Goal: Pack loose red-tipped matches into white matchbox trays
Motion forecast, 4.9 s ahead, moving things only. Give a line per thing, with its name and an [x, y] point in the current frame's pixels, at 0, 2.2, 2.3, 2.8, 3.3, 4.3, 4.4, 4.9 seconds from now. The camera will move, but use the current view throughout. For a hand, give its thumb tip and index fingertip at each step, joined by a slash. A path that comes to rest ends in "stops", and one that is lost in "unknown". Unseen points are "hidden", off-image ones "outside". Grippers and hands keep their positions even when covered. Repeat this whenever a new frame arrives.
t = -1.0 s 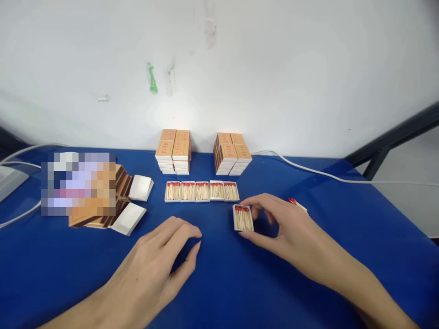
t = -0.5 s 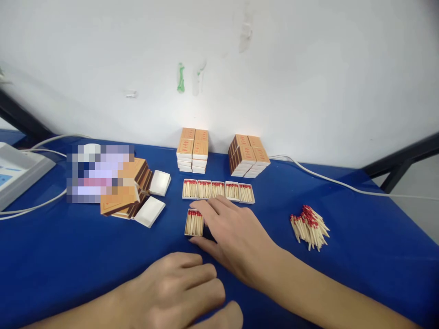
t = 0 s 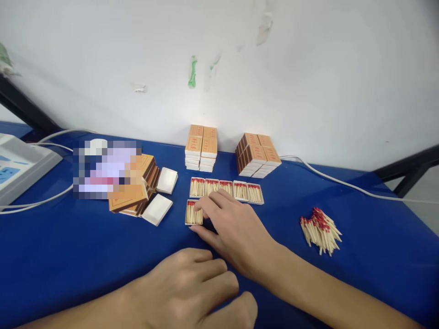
white tray filled with matches: [194, 213] [201, 208] [201, 208] [199, 208] [197, 204] stops
empty white matchbox tray: [156, 208] hidden [210, 254] [217, 249] [218, 250] stops
empty white matchbox tray: [160, 212] hidden hidden [209, 253] [211, 252] hidden hidden [213, 255]
right hand: [193, 226]/[196, 213] [209, 265]/[199, 238] [216, 265]/[206, 243] [224, 261]/[215, 240] [228, 269]/[214, 236] [223, 269]/[218, 235] stops

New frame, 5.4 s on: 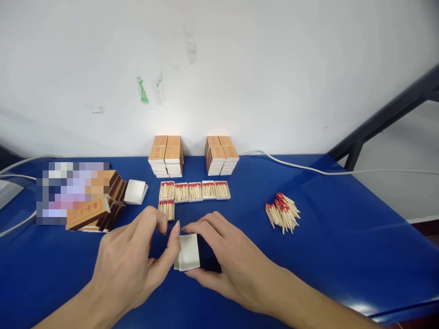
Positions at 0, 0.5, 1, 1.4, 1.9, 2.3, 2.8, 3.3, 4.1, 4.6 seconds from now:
empty white matchbox tray: [189, 251] [188, 251] [189, 253] [189, 251] [187, 251] [185, 253] [186, 253] [187, 255] [190, 257] [192, 261]
pile of loose red-tipped matches: [283, 213] [283, 213] [283, 213] [274, 211] [254, 210] [237, 215] [242, 217] stops
left hand: [173, 225]/[161, 236] [174, 225]/[163, 237] [178, 233]/[171, 242] [177, 236]/[173, 248] [178, 235]/[174, 249] [178, 238]/[175, 249] [197, 258]/[187, 227] [194, 259]/[194, 234] [198, 263]/[196, 238] [200, 265]/[199, 240]
right hand: [190, 270]/[181, 236] [189, 271]/[183, 238] [219, 238]/[216, 208] [260, 205]/[271, 183] [242, 206]/[250, 183] [225, 210]/[235, 185] [242, 194]/[247, 172] [260, 184]/[258, 172] [261, 187]/[260, 174] [267, 187]/[265, 172]

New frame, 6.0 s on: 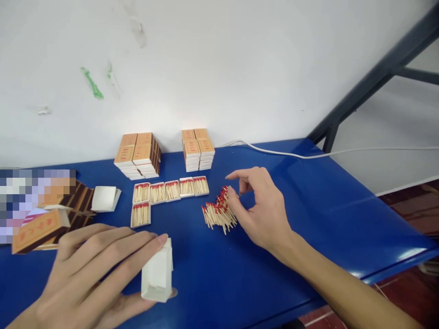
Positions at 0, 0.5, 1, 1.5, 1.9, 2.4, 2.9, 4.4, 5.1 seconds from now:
empty white matchbox tray: hidden [172, 284] [182, 271] [180, 257] [180, 257] [178, 252] [176, 249] stops
right hand: [233, 189]/[227, 183] [218, 210]/[212, 211] [215, 215]/[209, 217] [211, 215]/[206, 215] [209, 216]/[203, 214] [209, 217]/[204, 204] [203, 221]/[201, 206] [201, 215]/[204, 224] [205, 220]/[207, 231]

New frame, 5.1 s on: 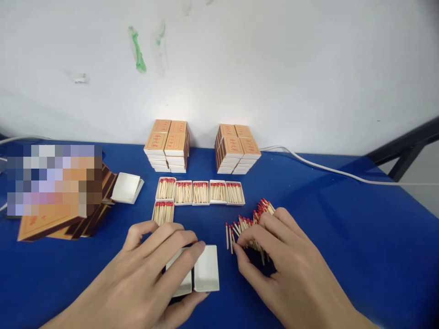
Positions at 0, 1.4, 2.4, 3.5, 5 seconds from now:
left hand: [209, 278]/[208, 253] [203, 277]/[208, 253] [201, 273]/[208, 250] stops
right hand: [242, 237]/[245, 253] [244, 229]/[249, 239] [243, 237]/[245, 250] [242, 233]/[246, 246] [239, 235]/[241, 246]

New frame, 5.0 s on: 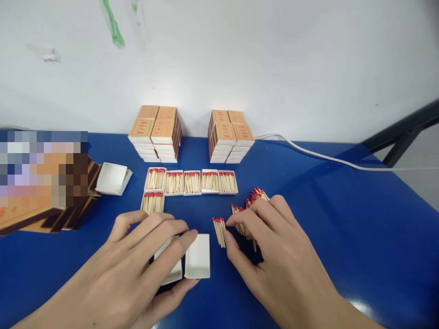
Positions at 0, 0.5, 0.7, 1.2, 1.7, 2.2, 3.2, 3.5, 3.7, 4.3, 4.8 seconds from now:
right hand: [230, 224]/[231, 235] [241, 217]/[235, 214] [242, 217]/[235, 212] [241, 217]/[236, 213] [242, 218]/[235, 213] [237, 215]/[239, 224] [240, 217]/[235, 218] [232, 211]/[238, 221] [227, 205]/[239, 219] [236, 207]/[241, 218] [235, 207]/[242, 218]

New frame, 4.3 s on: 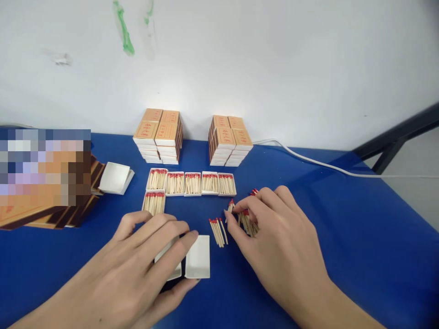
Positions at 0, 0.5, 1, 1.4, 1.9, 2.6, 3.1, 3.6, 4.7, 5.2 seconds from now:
empty white matchbox tray: [198, 257] [198, 256] [199, 256] [198, 254] [198, 254] [198, 255] [201, 267] stops
left hand: [190, 265]/[199, 241] [190, 265]/[198, 241] [190, 265]/[199, 241] [187, 263]/[199, 239] [188, 264]/[200, 240] [187, 264]/[199, 240] [188, 297]/[212, 246] [194, 303]/[213, 245] [191, 304]/[213, 249] [195, 296]/[214, 249]
right hand: [235, 209]/[240, 219] [234, 209]/[240, 219] [235, 216]/[238, 231] [240, 227]/[243, 240] [241, 223]/[244, 237] [231, 227]/[238, 241] [231, 225]/[237, 242] [237, 243]/[235, 244] [235, 233]/[236, 240] [245, 217]/[248, 226]

